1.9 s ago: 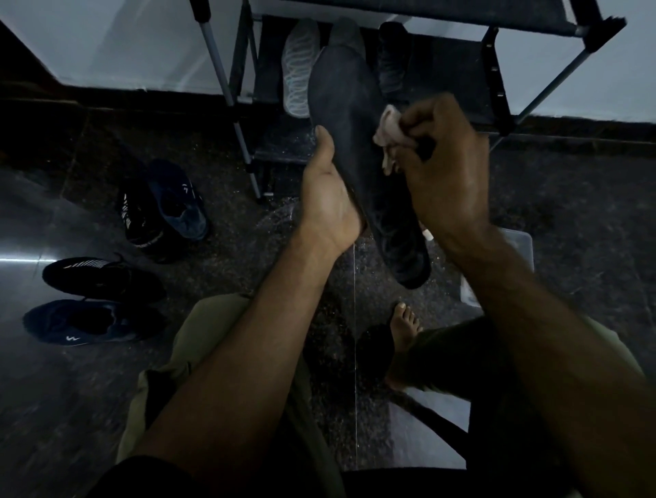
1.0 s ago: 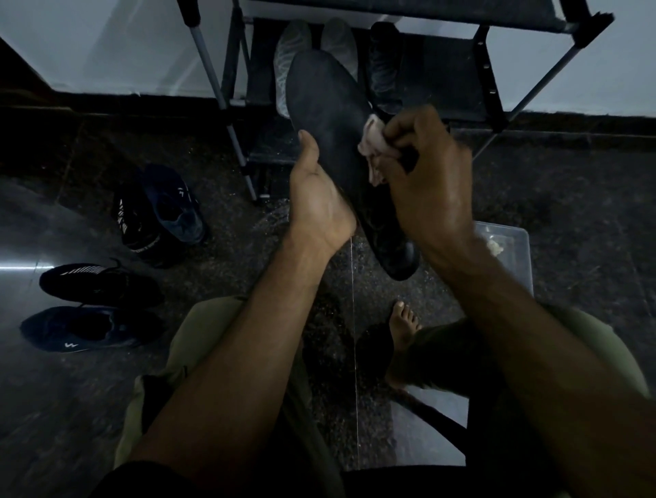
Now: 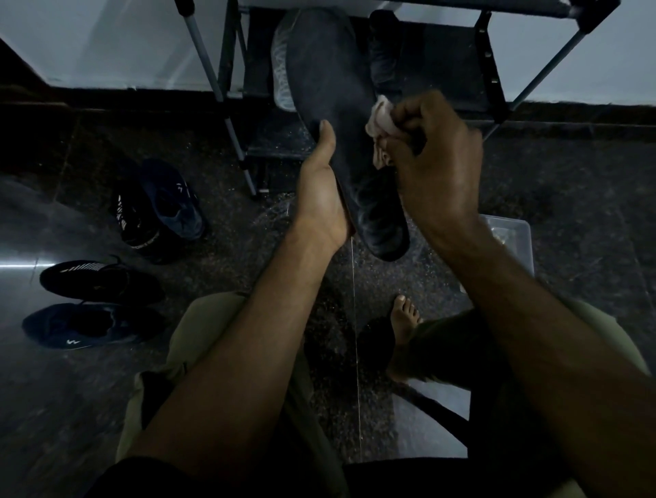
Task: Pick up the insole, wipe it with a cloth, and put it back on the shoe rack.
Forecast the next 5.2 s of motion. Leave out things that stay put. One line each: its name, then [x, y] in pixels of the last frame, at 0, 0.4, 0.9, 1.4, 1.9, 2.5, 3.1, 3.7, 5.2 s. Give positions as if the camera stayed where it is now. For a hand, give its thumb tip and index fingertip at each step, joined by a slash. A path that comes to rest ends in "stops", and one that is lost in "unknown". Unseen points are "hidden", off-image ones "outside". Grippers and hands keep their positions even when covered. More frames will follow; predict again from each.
plain black insole: [350, 131] [347, 130] [344, 127] [336, 124] [332, 124] [337, 127] [342, 106] [337, 105] [325, 113]
small pale pink cloth: [381, 127] [379, 124] [374, 136] [363, 152] [329, 171] [358, 128] [384, 118] [376, 132] [333, 176]
left hand: [333, 127]/[381, 129] [329, 129]/[389, 126] [326, 124]/[378, 114] [316, 122]/[368, 110] [310, 119]/[361, 113] [326, 124]/[381, 118] [334, 118]/[385, 111] [321, 121]/[379, 113] [304, 121]/[355, 116]
right hand: [388, 132]/[399, 117] [384, 116]/[397, 117] [378, 134]/[392, 129] [364, 144]/[379, 145] [326, 162]/[346, 166] [360, 130]/[375, 125] [375, 130]/[398, 115] [380, 135]/[389, 125] [330, 171]/[346, 172]

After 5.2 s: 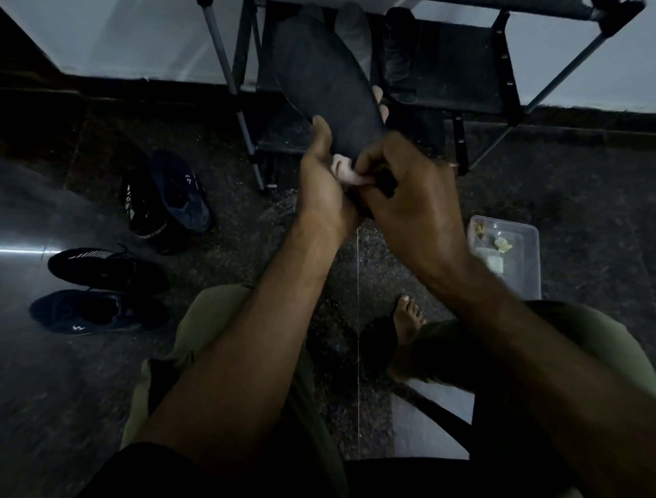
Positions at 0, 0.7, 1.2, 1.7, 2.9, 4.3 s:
small pale pink cloth: [347, 171] [370, 140] [352, 160] [395, 127] [353, 164] [380, 136]
left hand: [320, 115]/[370, 113] [321, 121]/[373, 111] [326, 118]/[383, 116] [327, 112]/[385, 106] [329, 112]/[383, 104] [336, 116]/[389, 111]
right hand: [345, 167]/[361, 168] [369, 133]/[385, 137] [358, 157]/[372, 156] [386, 142]/[404, 123] [357, 157]/[366, 160] [387, 133]/[399, 133]

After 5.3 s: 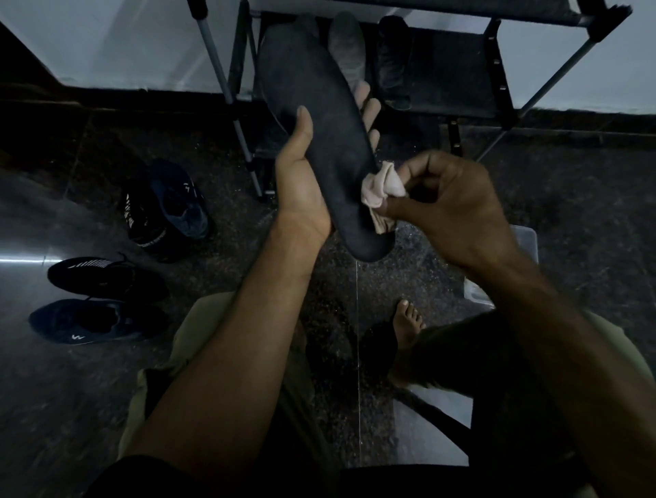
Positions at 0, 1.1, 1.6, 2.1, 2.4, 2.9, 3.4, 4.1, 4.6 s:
plain black insole: [333, 142] [352, 136] [366, 139] [370, 182] [369, 186] [366, 186] [376, 188] [377, 215] [371, 216]
small pale pink cloth: [382, 193] [349, 180] [386, 134] [378, 151] [365, 150] [351, 156] [376, 145] [356, 160] [342, 158]
left hand: [318, 115]/[365, 106] [337, 124]/[390, 119] [348, 134]/[406, 127] [335, 123]/[395, 120] [337, 124]/[395, 131] [343, 128]/[398, 136] [341, 126]/[403, 127] [336, 122]/[385, 114] [332, 122]/[387, 118]
right hand: [376, 204]/[392, 187] [362, 175]/[357, 167] [390, 136]/[401, 125] [383, 148]/[394, 144] [378, 149]/[377, 142] [360, 155]/[364, 150] [378, 144]/[392, 143] [356, 155]/[368, 156] [356, 157]/[356, 149]

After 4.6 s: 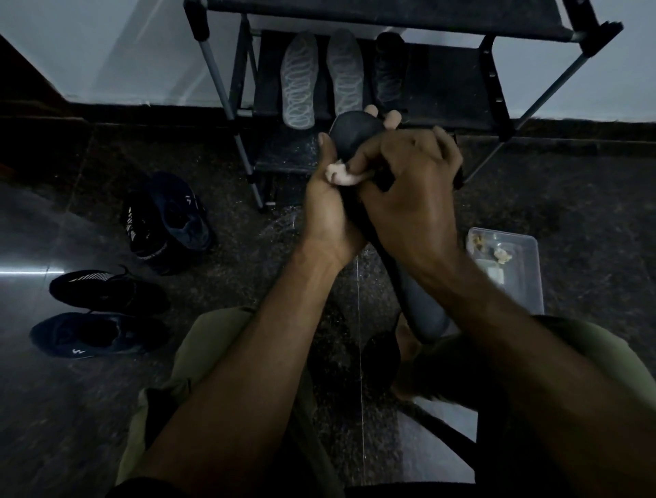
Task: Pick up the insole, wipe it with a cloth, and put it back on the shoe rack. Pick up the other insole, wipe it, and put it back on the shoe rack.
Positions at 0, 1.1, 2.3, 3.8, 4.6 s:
plain black insole: [371, 230] [377, 205] [369, 155] outside outside
small pale pink cloth: [341, 175] [423, 173] [401, 196] outside [428, 119]
left hand: [331, 139]/[386, 134] [302, 133]/[358, 117] [356, 158]/[373, 151] [355, 62]/[372, 50] [341, 73]/[356, 67]
right hand: [355, 173]/[355, 166] [413, 185]/[409, 172] [400, 206]/[395, 199] outside [419, 128]/[422, 130]

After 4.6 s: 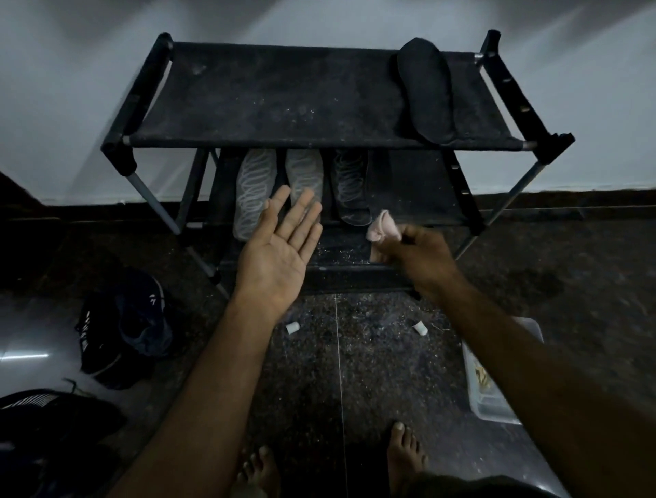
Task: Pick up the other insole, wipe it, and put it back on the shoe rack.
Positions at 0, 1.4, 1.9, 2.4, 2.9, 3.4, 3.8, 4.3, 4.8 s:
small pale pink cloth: [382, 232] [357, 215] [362, 209] [364, 202] [365, 196] [369, 222] [361, 302] [311, 349] [203, 239]
black insole with chalk scribbles: [352, 185] [352, 185] [352, 185] [352, 185] [352, 175] [344, 211] [317, 296] [242, 323] [248, 339]
left hand: [273, 202]/[294, 190] [261, 205]/[279, 193] [259, 206]/[279, 193] [322, 202]/[322, 205] [345, 197]/[333, 207] [344, 238]/[340, 242] [242, 265]/[303, 263] [172, 261]/[250, 243] [170, 249]/[240, 238]
right hand: [374, 242]/[377, 244] [347, 222]/[352, 222] [359, 204]/[357, 220] [361, 187]/[360, 210] [361, 184]/[362, 206] [360, 226]/[367, 230] [349, 312]/[351, 323] [307, 358]/[299, 363] [209, 250]/[206, 240]

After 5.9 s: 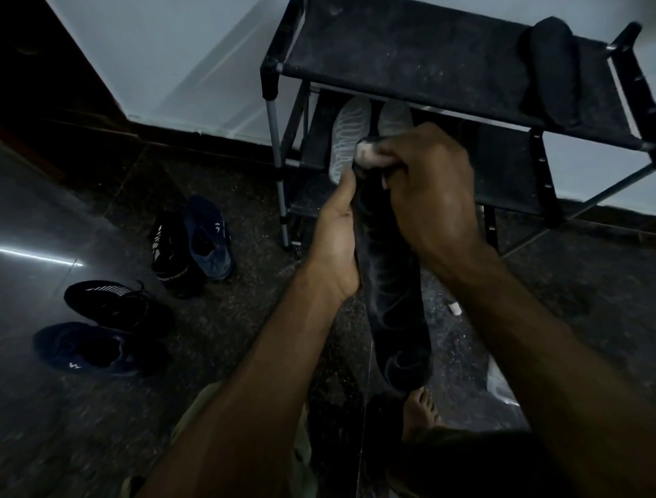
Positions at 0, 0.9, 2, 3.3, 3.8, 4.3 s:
small pale pink cloth: [370, 156] [376, 148] [393, 166] [405, 183] [389, 185] [372, 205]
black insole with chalk scribbles: [390, 265] [394, 265] [385, 259] [393, 250] [390, 252] [382, 265]
left hand: [357, 173]/[409, 178] [363, 174]/[417, 182] [349, 164]/[402, 171] [345, 173]/[398, 180] [351, 173]/[411, 181] [349, 177]/[403, 190]
right hand: [376, 143]/[365, 149] [381, 148]/[373, 145] [394, 147]/[390, 166] [409, 180]/[402, 163] [387, 176]/[390, 161] [379, 200]/[370, 189]

